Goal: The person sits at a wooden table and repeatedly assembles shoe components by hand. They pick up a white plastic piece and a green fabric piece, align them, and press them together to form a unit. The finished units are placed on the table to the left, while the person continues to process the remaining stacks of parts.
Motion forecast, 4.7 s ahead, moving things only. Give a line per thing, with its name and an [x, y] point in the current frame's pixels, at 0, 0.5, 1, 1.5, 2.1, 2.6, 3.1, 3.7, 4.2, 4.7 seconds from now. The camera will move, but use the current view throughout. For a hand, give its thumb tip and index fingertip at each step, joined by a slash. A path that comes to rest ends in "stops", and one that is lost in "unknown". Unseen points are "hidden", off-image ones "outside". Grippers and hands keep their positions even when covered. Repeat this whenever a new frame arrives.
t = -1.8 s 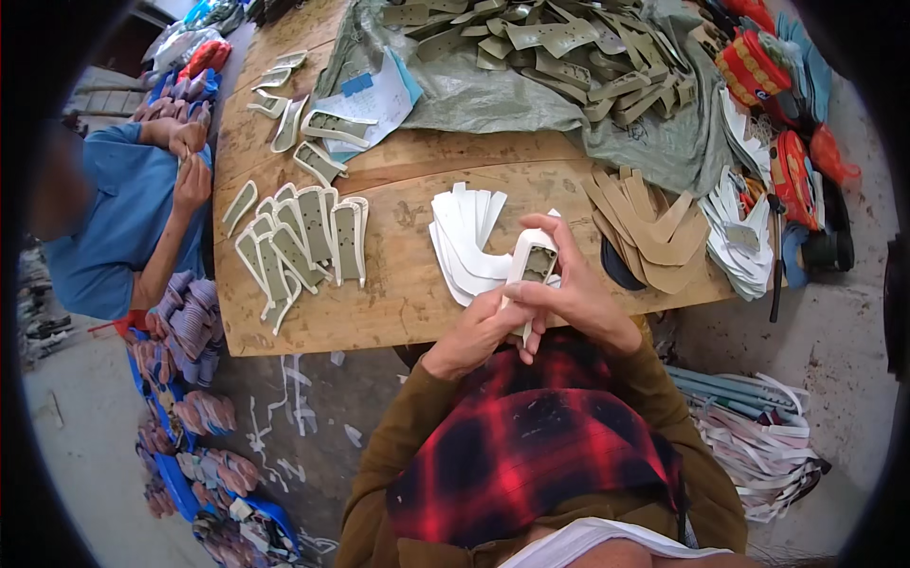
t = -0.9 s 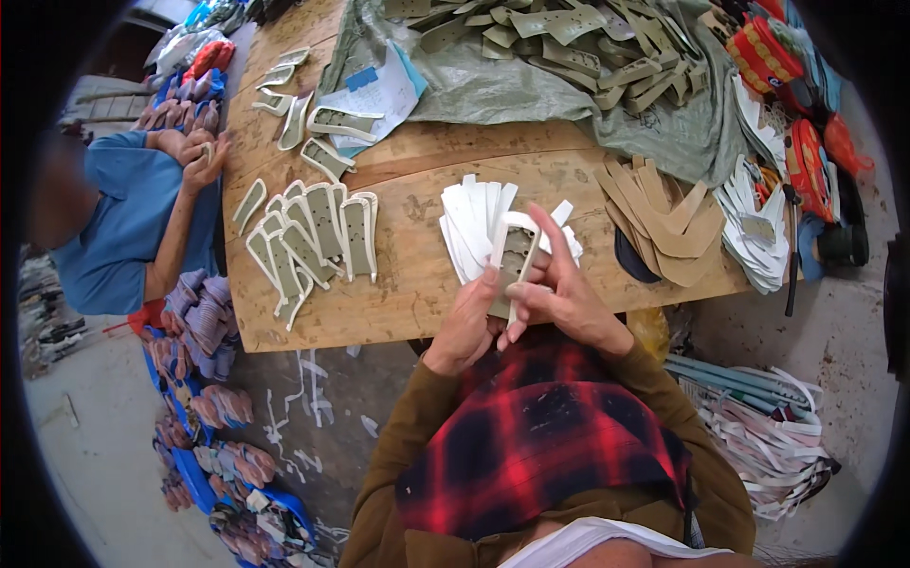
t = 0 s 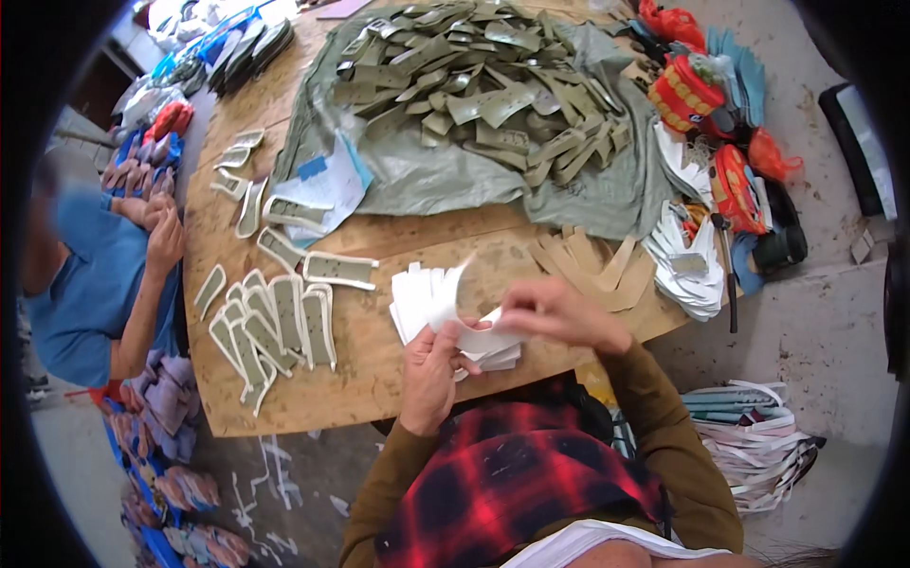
white U-shaped strip: [466, 337] [430, 354] [471, 365] [469, 386] [470, 389] [469, 373] [489, 364] [477, 364] [481, 357] [483, 402]
green perforated fabric piece: hidden [561, 136] [534, 316] [514, 347] [514, 351] [505, 390] [494, 385] [486, 379] [483, 370] [490, 357]
left hand: [448, 323]/[468, 319] [393, 343]/[417, 329] [445, 345]/[474, 324] [449, 357]/[485, 335] [455, 358]/[488, 334] [455, 374]/[451, 366] [463, 394]/[468, 377] [451, 382]/[459, 366] [459, 378]/[467, 358] [475, 356]/[477, 346]
right hand: [510, 315]/[509, 305] [589, 145]/[585, 137] [525, 336]/[519, 303] [507, 369]/[498, 337] [506, 371]/[492, 345] [515, 391]/[508, 378] [510, 386]/[505, 373] [499, 383]/[497, 370] [499, 377]/[498, 366] [493, 383]/[478, 349]

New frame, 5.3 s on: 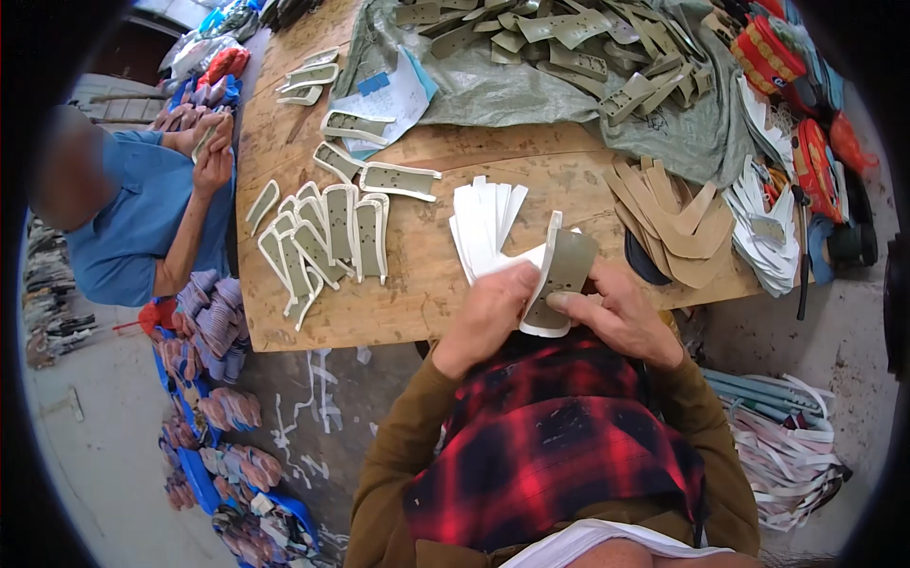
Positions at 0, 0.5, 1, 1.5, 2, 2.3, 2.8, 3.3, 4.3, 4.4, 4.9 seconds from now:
white U-shaped strip: [537, 328] [529, 272] [544, 269] [552, 257] [562, 264] [557, 245] [556, 360] [576, 329] [613, 331] [619, 327] [601, 318]
green perforated fabric piece: [563, 280] [552, 274] [528, 311] [549, 290] [557, 284] [535, 261] [555, 306] [550, 276] [569, 318] [573, 326] [581, 318]
left hand: [532, 265]/[546, 286] [554, 288]/[548, 248] [521, 300]/[515, 292] [538, 287]/[532, 273] [540, 281]/[536, 272] [533, 279]/[525, 260] [557, 298]/[560, 291] [510, 234]/[521, 214] [563, 325]/[536, 298] [566, 342]/[544, 316] [569, 306]/[566, 307]
right hand: [563, 301]/[548, 269] [557, 300]/[547, 254] [556, 263]/[539, 266] [566, 262]/[554, 251] [590, 267]/[567, 259] [617, 233]/[597, 217] [569, 243]/[567, 268] [548, 275]/[561, 288] [570, 280]/[581, 278] [566, 291]/[578, 287] [583, 265]/[583, 267]

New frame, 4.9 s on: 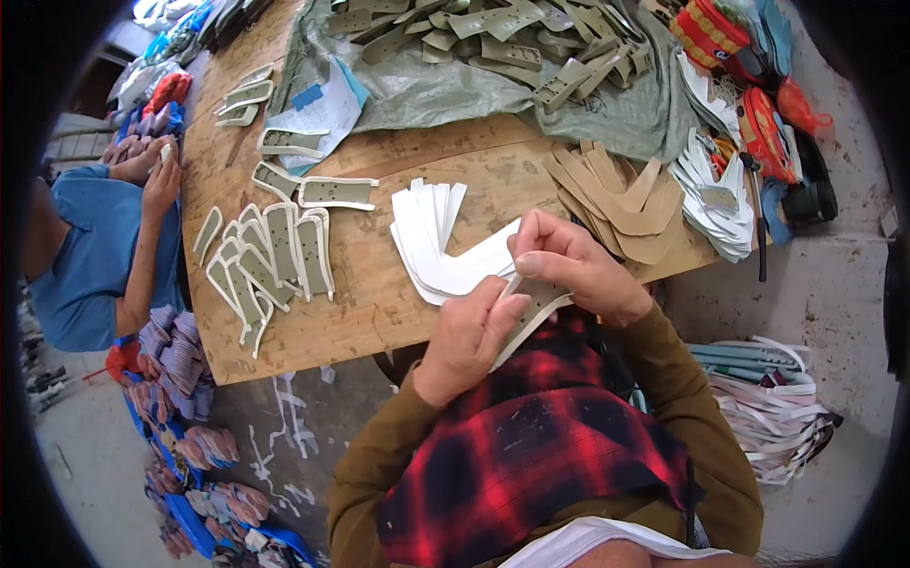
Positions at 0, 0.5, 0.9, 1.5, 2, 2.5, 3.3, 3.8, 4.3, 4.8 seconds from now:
white U-shaped strip: [552, 307] [518, 219] [513, 233] [516, 237] [500, 243] [493, 243] [207, 175] stops
green perforated fabric piece: [530, 310] [509, 251] [507, 268] [502, 278] [504, 276] [492, 297] [218, 191] stops
white U-shaped strip: hidden hidden hidden hidden [440, 267] [440, 267] [437, 261] [442, 248] [422, 278] [442, 267]
left hand: [516, 299]/[514, 300] [498, 262]/[502, 247] [502, 268]/[494, 254] [476, 247]/[528, 284] [511, 308]/[520, 308] [467, 264]/[517, 286] [445, 309]/[460, 300] [428, 239]/[455, 233] [436, 265]/[461, 242] [413, 255]/[447, 233]
right hand: [524, 255]/[525, 257] [513, 248]/[486, 211] [522, 243]/[491, 229] [522, 224]/[501, 223] [486, 295]/[481, 242] [507, 254]/[490, 228] [468, 267]/[469, 259] [549, 152]/[545, 120] [602, 88]/[589, 77] [556, 100]/[552, 90]

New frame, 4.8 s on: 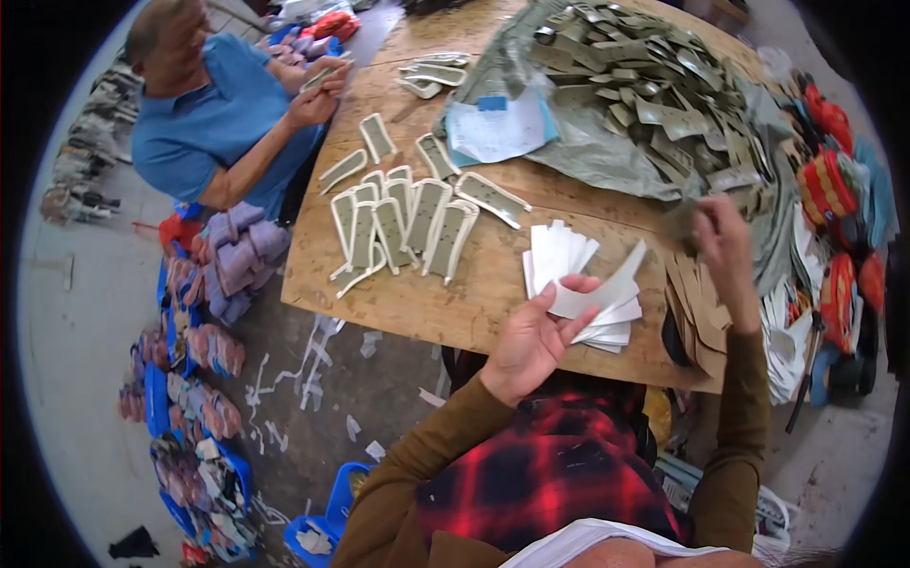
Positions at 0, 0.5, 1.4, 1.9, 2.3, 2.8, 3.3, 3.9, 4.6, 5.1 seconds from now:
white U-shaped strip: [576, 304] [573, 306] [591, 320] [595, 319] [606, 303] [627, 305] [636, 305] [607, 358] [642, 269] [631, 298]
green perforated fabric piece: [682, 220] [682, 220] [639, 305] [643, 303] [635, 330] [641, 320] [639, 318] [631, 333] [631, 309] [611, 327]
left hand: [551, 283]/[583, 279] [544, 284]/[577, 278] [578, 302]/[610, 296] [580, 303]/[616, 302] [578, 294]/[580, 300] [586, 332]/[598, 314] [589, 334]/[600, 312] [611, 298]/[608, 313] [595, 327]/[609, 292] [577, 338]/[575, 328]
right hand: [702, 215]/[702, 206] [674, 233]/[675, 222] [619, 331]/[626, 300] [619, 332]/[628, 301] [616, 357]/[626, 333] [612, 352]/[618, 332] [609, 349]/[618, 332] [594, 372]/[594, 338] [603, 348]/[622, 303] [615, 318]/[603, 310]

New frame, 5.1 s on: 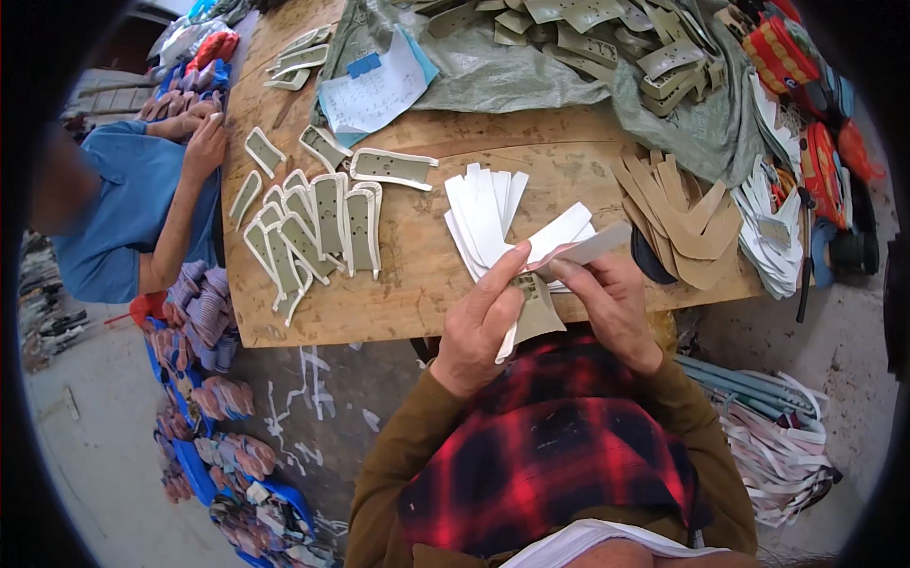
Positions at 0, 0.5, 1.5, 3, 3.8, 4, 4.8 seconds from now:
white U-shaped strip: [552, 263] [542, 261] [561, 368] [259, 135] [259, 135] hidden hidden
green perforated fabric piece: [536, 308] [545, 283] [554, 312] [259, 158] [259, 158] hidden hidden
white U-shaped strip: hidden hidden [505, 266] [505, 266] [523, 216] [530, 254] [514, 268]
left hand: [524, 300]/[515, 292] [532, 283]/[529, 274] [563, 318]/[569, 308] [379, 204]/[350, 175] [497, 230]/[523, 218] [513, 237]/[539, 219] [477, 243]/[512, 218]
right hand: [560, 264]/[544, 258] [576, 263]/[557, 255] [561, 250]/[567, 271] [538, 279]/[543, 266] [670, 79]/[667, 52] [704, 85]/[689, 51] [708, 95]/[717, 84]

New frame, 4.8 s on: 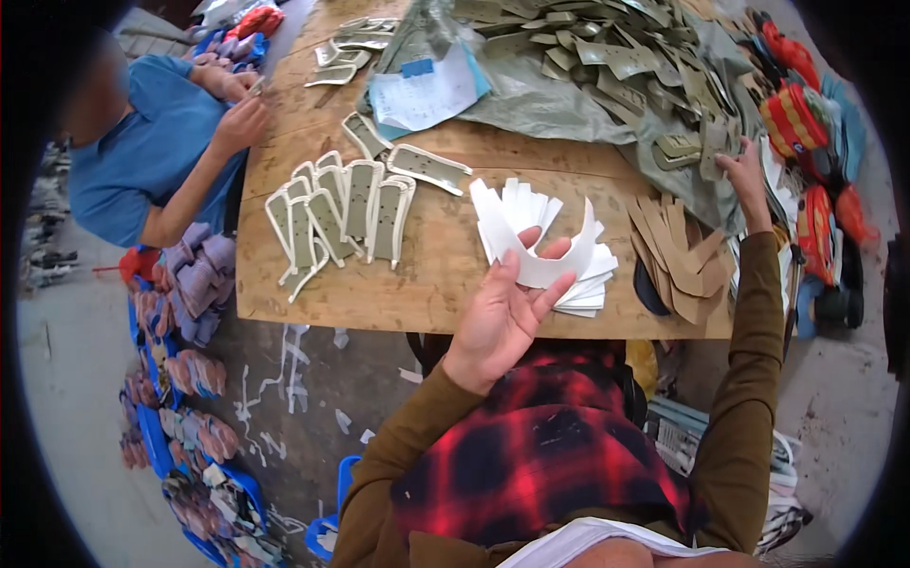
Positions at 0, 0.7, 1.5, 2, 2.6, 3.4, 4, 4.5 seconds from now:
white U-shaped strip: [542, 271] [556, 291] [564, 285] [578, 289] [580, 286] [563, 317] [548, 343] [569, 280]
green perforated fabric piece: [715, 149] [606, 278] [596, 301] [578, 320] [572, 305] [582, 296] [576, 301] [573, 283]
left hand: [505, 248]/[536, 233] [533, 264]/[567, 252] [542, 264]/[568, 255] [550, 314]/[556, 296] [555, 301]/[550, 275] [553, 282]/[565, 264] [585, 257]/[590, 264] [569, 292]/[580, 247]
right hand: [720, 154]/[730, 145] [594, 299]/[600, 265] [589, 314]/[604, 286] [587, 331]/[591, 312] [581, 320]/[585, 304] [578, 302]/[586, 292] [573, 320]/[565, 281] [580, 290]/[581, 263]

